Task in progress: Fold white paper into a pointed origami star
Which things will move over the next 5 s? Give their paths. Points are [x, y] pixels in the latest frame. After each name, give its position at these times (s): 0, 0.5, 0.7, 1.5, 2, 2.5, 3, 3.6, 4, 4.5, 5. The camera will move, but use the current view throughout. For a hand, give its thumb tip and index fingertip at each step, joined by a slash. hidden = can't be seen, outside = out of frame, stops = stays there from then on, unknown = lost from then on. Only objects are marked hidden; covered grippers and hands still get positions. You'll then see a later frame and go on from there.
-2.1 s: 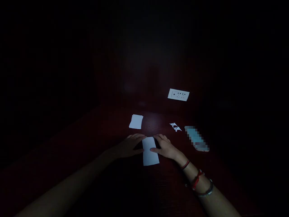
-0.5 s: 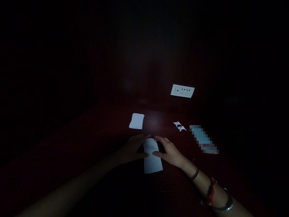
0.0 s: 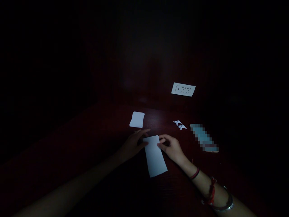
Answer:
white paper sheet for folding: [155, 156] [156, 155] [158, 156] [155, 156] [161, 141] [153, 153] [154, 154] [158, 157] [158, 158] [156, 160] [156, 160]
left hand: [146, 142]/[150, 130] [145, 142]/[149, 132] [148, 148]/[151, 144] [147, 147]/[148, 143] [145, 143]/[150, 134] [141, 141]/[146, 142] [145, 150]/[150, 142] [146, 151]/[152, 144] [146, 149]/[152, 145] [146, 147]/[151, 142] [145, 153]/[151, 145]
right hand: [159, 144]/[157, 139] [162, 144]/[158, 139] [161, 145]/[159, 135] [152, 174]/[150, 150] [163, 140]/[158, 135] [155, 161]/[149, 149] [155, 163]/[152, 152] [158, 151]/[157, 141] [156, 153]/[156, 142] [152, 162]/[152, 146] [155, 158]/[151, 149]

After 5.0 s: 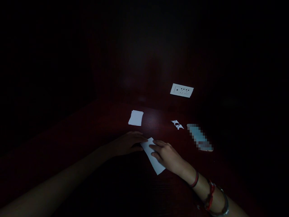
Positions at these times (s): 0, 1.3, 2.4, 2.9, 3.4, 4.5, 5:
white paper sheet for folding: [154, 156] [153, 155] [153, 153] [154, 152] [157, 154] [158, 160] [158, 168]
left hand: [143, 149]/[149, 142] [145, 149]/[148, 137] [147, 138]/[149, 133] [147, 139]/[148, 132] [144, 138]/[144, 134] [145, 149]/[141, 138] [143, 149]/[142, 141]
right hand: [152, 154]/[149, 146] [152, 154]/[151, 140] [153, 149]/[153, 136] [155, 146]/[153, 138] [156, 145]/[154, 134] [158, 147]/[155, 146] [158, 156]/[151, 157]

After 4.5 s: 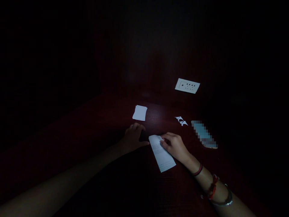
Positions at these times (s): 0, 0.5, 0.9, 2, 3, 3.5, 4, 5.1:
white paper sheet for folding: [162, 154] [162, 162] [164, 163] stops
left hand: [149, 143]/[145, 132] [148, 142]/[146, 135] [147, 143]/[151, 145] [144, 149]/[152, 150] [141, 149]/[153, 150] [138, 149]/[153, 150] [138, 148]/[153, 150] [152, 150]/[153, 145]
right hand: [162, 142]/[159, 140] [162, 150]/[155, 151] [161, 156]/[154, 154] [161, 157]/[153, 153] [161, 158]/[153, 154] [170, 155]/[155, 155] [167, 156]/[153, 152] [164, 152]/[161, 151]

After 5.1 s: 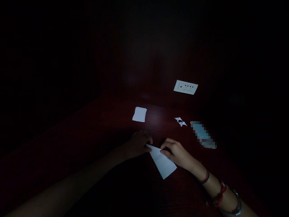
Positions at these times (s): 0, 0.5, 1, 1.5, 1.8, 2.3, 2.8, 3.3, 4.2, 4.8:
white paper sheet for folding: [163, 162] [159, 162] [157, 149] [166, 155] [167, 152] [161, 135] [160, 141] [156, 145] stops
left hand: [151, 149]/[152, 145] [153, 144]/[154, 144] [149, 134]/[150, 136] [151, 137]/[153, 139] [147, 129]/[149, 128] [147, 133]/[147, 135] [152, 146]/[156, 143] [150, 147]/[155, 145] stops
right hand: [162, 151]/[160, 150] [160, 146]/[158, 148] [169, 143]/[169, 146] [166, 143]/[164, 145] [167, 140]/[167, 144] [169, 138]/[169, 136] [170, 141]/[164, 138] [167, 146]/[159, 141] [167, 148]/[159, 143] [167, 148]/[159, 146]

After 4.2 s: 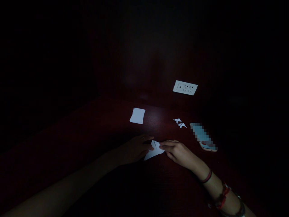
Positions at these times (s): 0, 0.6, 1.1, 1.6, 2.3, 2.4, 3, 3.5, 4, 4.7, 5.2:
left hand: [147, 151]/[154, 149] [147, 151]/[154, 150] [149, 151]/[158, 146] [147, 151]/[157, 145] [149, 150]/[158, 142] [150, 150]/[158, 141] [149, 150]/[157, 143] [147, 150]/[157, 144] [149, 150]/[157, 145] [151, 152]/[156, 149] [153, 146]/[157, 144]
right hand: [167, 152]/[158, 148] [166, 153]/[158, 151] [167, 152]/[158, 151] [173, 153]/[159, 148] [168, 147]/[162, 145] [167, 146]/[163, 144] [164, 150]/[160, 148] [169, 152]/[157, 147] [178, 150]/[169, 151] [164, 156]/[158, 149] [167, 144]/[163, 144]

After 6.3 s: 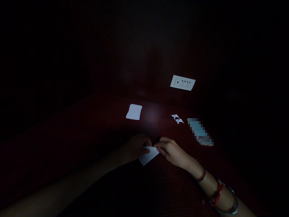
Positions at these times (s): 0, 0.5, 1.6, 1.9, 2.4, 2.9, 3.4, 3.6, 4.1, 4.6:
left hand: [150, 150]/[150, 148] [150, 150]/[152, 150] [146, 152]/[154, 150] [146, 152]/[154, 150] [144, 152]/[155, 150] stops
right hand: [159, 149]/[153, 149] [159, 151]/[155, 151] [161, 153]/[158, 153] [160, 152]/[156, 151] [163, 152]/[162, 156] [165, 152]/[161, 151] [164, 156]/[160, 158] [166, 156]/[162, 159] [161, 155]/[156, 154] [161, 154]/[155, 155]

